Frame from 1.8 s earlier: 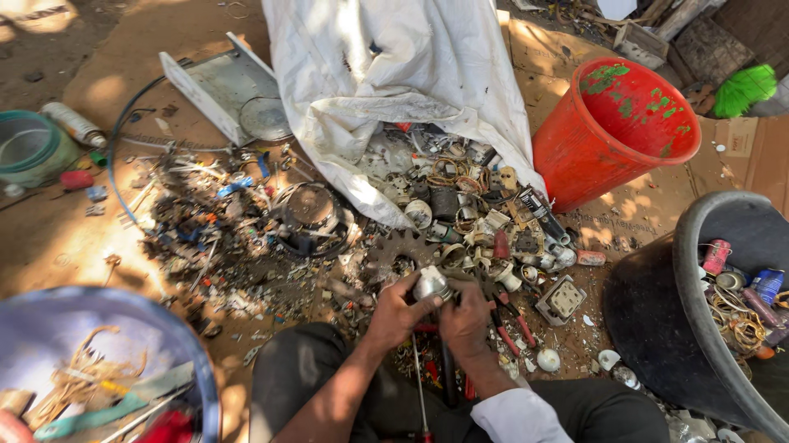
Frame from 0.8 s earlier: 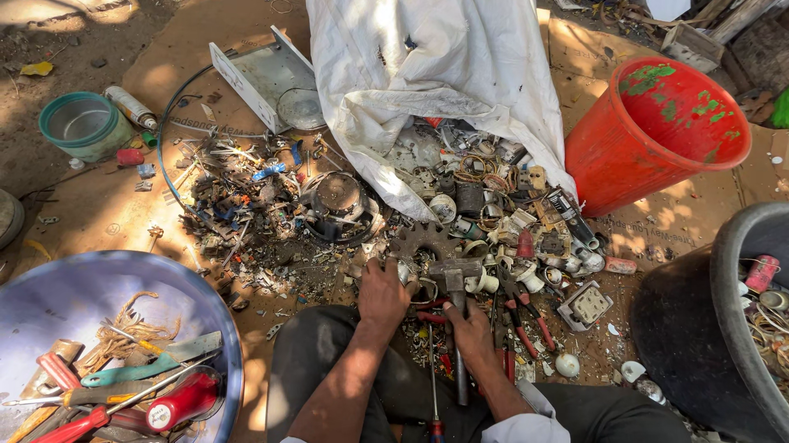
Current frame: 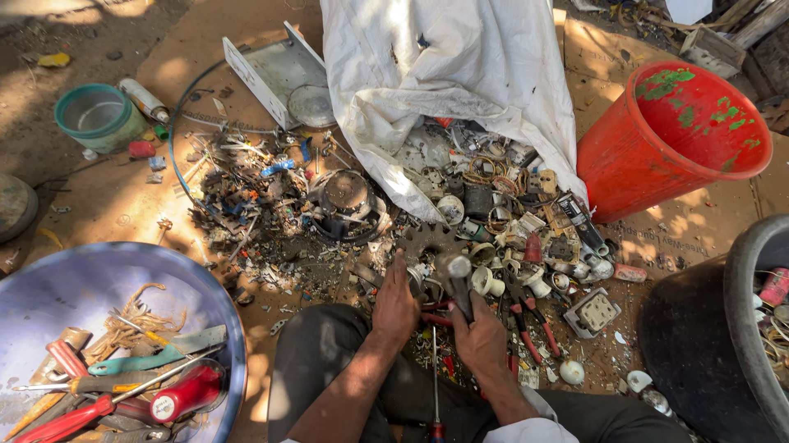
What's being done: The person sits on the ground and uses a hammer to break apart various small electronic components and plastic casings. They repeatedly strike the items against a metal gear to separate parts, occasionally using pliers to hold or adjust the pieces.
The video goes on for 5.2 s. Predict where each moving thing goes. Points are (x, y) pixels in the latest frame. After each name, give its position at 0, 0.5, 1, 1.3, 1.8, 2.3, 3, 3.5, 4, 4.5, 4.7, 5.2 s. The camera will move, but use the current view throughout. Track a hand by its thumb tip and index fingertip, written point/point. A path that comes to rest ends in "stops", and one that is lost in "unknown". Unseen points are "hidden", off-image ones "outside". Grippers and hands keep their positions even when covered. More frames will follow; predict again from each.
hammer: (462, 293) (462, 315) (463, 323) (463, 323) (463, 323) (464, 322) stops
silver light bulb housing: (401, 275) (398, 276) (424, 284) (407, 276) (390, 279) (400, 282) (465, 329) hidden hidden hidden hidden hidden
small white bulb insert: hidden hidden (460, 297) (525, 293) hidden hidden hidden hidden hidden hidden hidden hidden
dark cylindrical electrical component: (478, 202) (478, 202) (478, 202) (478, 202) (478, 202) (478, 202) (478, 202) (478, 202) (473, 197) (491, 216) (452, 265) (411, 272)
left hand: (421, 298)/(395, 251) (407, 289)/(398, 262) (424, 290)/(424, 269) (394, 272)/(402, 258) (386, 260)/(389, 253) (389, 261)/(389, 259) (442, 306)/(444, 298) (419, 263)/(409, 255) (413, 265)/(402, 254) (430, 264)/(420, 253) (461, 285)/(446, 251) (418, 294)/(379, 266)
right hand: (451, 305)/(461, 292) (452, 303)/(453, 310) (467, 298)/(457, 290) (541, 297)/(536, 291) (501, 322)/(504, 309) (457, 325)/(476, 299) (466, 352)/(477, 311) outside (477, 227)/(494, 196) (471, 245)/(502, 200) (461, 301)/(477, 255) (461, 303)/(454, 317)

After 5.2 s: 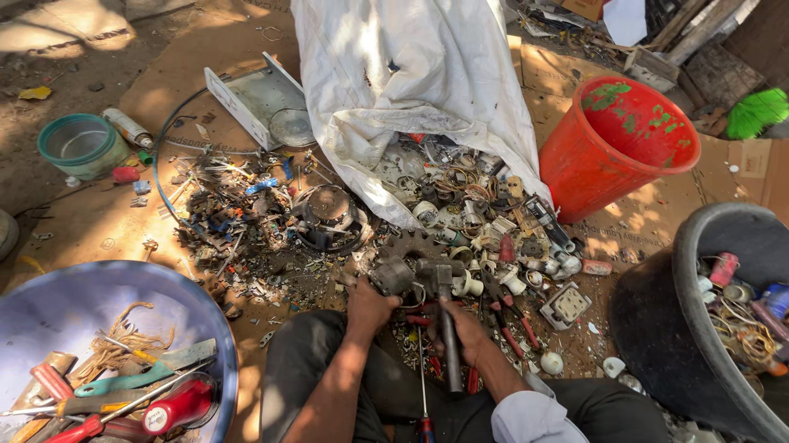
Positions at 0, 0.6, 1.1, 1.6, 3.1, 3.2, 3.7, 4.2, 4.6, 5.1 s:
hammer: (446, 316) (489, 322) (459, 292) (429, 285) (443, 331) stops
dark cylindrical electrical component: (393, 277) (402, 270) (399, 267) (395, 275) (428, 304) (429, 307) (423, 303) (430, 313) (449, 382) (441, 313)
left hand: (400, 296)/(362, 273) (400, 295)/(375, 262) (400, 295)/(377, 260) (396, 295)/(380, 260) (420, 318)/(429, 282) (424, 322)/(431, 284) (410, 275)/(407, 278) (401, 269)/(392, 267) (351, 243)/(350, 246) (442, 324)/(445, 300)
right hand: (441, 303)/(435, 317) (452, 320)/(455, 311) (441, 312)/(441, 314) (439, 293)/(444, 295) (441, 305)/(448, 279) (432, 309)/(435, 290) (438, 305)/(429, 290) (436, 317)/(438, 311) (461, 370)/(453, 368) (459, 309)/(453, 310)

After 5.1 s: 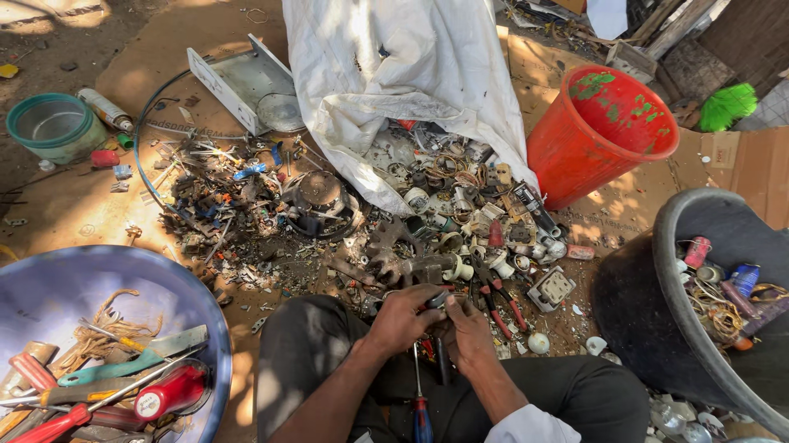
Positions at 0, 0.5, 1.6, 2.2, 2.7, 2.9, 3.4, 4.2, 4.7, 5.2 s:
hammer: (438, 322) (438, 322) (449, 317) (453, 283) (445, 278) (419, 284) (420, 283) (433, 323) stops
dark cylindrical electrical component: (438, 300) (429, 292) (408, 277) (387, 264) (384, 269) (381, 272) (377, 270) (385, 236) (327, 238) (312, 212)
left hand: (438, 311)/(440, 287) (420, 283)/(423, 287) (408, 277)/(407, 268) (382, 271)/(379, 261) (381, 276)/(380, 260) (380, 279)/(381, 261) (381, 275)/(378, 273) (391, 239)/(374, 225) (321, 223)/(322, 228) (309, 207)/(309, 217)
right hand: (454, 296)/(447, 297) (443, 297)/(439, 300) (453, 303)/(456, 298) (443, 304)/(451, 282) (438, 303)/(457, 277) (429, 305)/(444, 278) (425, 315)/(433, 289) (423, 321)/(421, 323) stops

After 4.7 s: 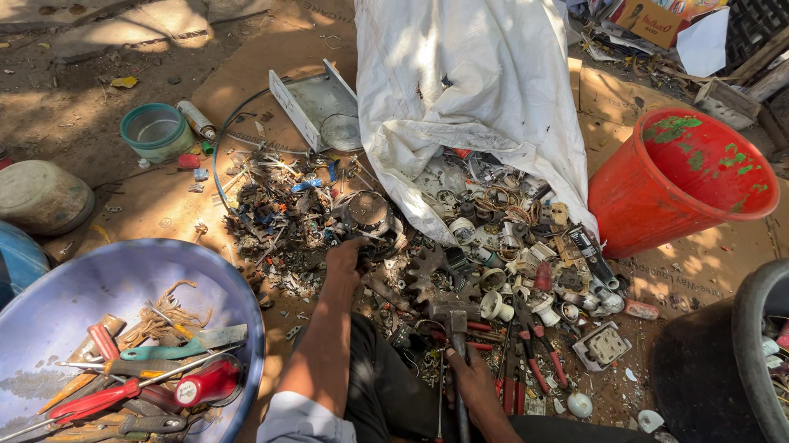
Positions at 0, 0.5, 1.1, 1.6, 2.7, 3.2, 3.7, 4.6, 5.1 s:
hammer: (459, 354) (458, 354) (458, 350) (459, 351) (463, 357) (472, 343) (483, 316) (469, 311) (467, 351)
dark cylindrical electrical component: (367, 253) (357, 227) (358, 225) (357, 222) (424, 290) (426, 282) (427, 292) (427, 287) (433, 298)
left hand: (363, 238)/(364, 243) (354, 222)/(354, 231) (354, 230)/(351, 228) (349, 230)/(347, 232) (416, 293)/(424, 267) (429, 304)/(419, 264) (433, 306)/(417, 253) (425, 307)/(420, 256) (440, 321)/(436, 276)
right hand: (450, 351)/(448, 353) (450, 350)/(449, 353) (450, 349)/(450, 353) (450, 348)/(450, 351) (452, 350)/(452, 355) (469, 341)/(465, 337) (471, 323)/(478, 313) (461, 317)/(461, 312) (452, 343)/(461, 340)

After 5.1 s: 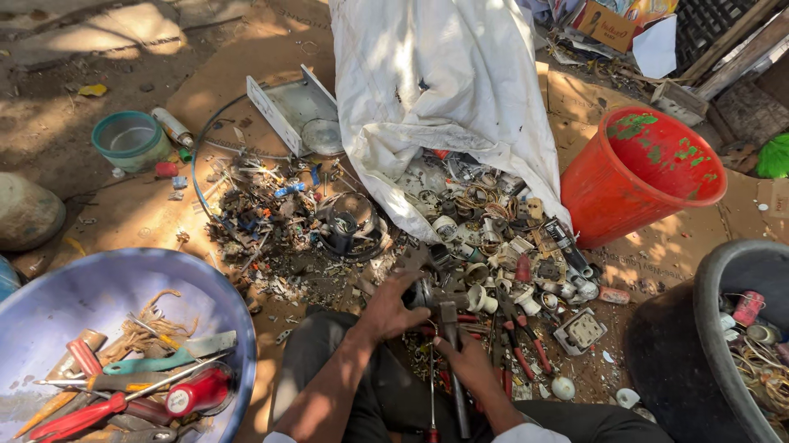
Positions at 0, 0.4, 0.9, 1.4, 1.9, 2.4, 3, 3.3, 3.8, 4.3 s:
hammer: (452, 345) (459, 363) stops
dark cylindrical electrical component: (418, 294) (451, 339) (451, 355) (441, 331) (445, 331) (456, 347) (425, 327) (428, 333) (435, 333) (419, 316)
round orange and green circuit board: hidden hidden hidden hidden hidden (440, 332) (431, 302) (447, 320) (494, 314) (524, 276)
small blue component: hidden hidden hidden hidden hidden hidden hidden hidden (446, 328) (500, 296)
left hand: (425, 315)/(420, 273) (453, 362)/(459, 318) (449, 367)/(455, 337) (447, 356)/(450, 317) (446, 354)/(447, 311) (436, 347)/(438, 338) (425, 308)/(435, 302) (437, 313)/(438, 322) (446, 309)/(452, 312) (417, 285)/(438, 298)
right hand: (438, 337)/(447, 335) (457, 337)/(458, 316) (465, 341)/(448, 351) (462, 331)/(452, 325) (459, 325)/(450, 310) (466, 334)/(446, 328) (445, 335)/(449, 312) (443, 332)/(453, 310) (491, 312)/(497, 304) (553, 267)/(545, 264)

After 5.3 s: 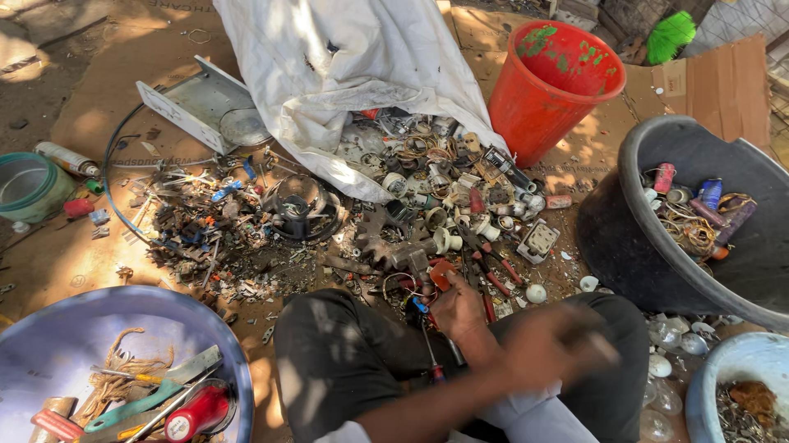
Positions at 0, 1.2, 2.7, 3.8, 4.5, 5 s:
round orange and green circuit board: (443, 274) (462, 271) (443, 223) (501, 241) (628, 302) (389, 281)
small blue component: (419, 304) (461, 317) (407, 250) (382, 251) (391, 242) (387, 251)
left hand: (578, 345)/(574, 322) (478, 317)/(461, 321) (413, 250)/(407, 247) (382, 250)/(378, 245) (390, 245)/(387, 238) (376, 254)/(381, 245)
right hand: (450, 272)/(440, 267) (472, 259)/(462, 263) (450, 232)/(455, 225) (507, 253)/(509, 248) (638, 314)/(647, 304) (396, 282)/(393, 269)

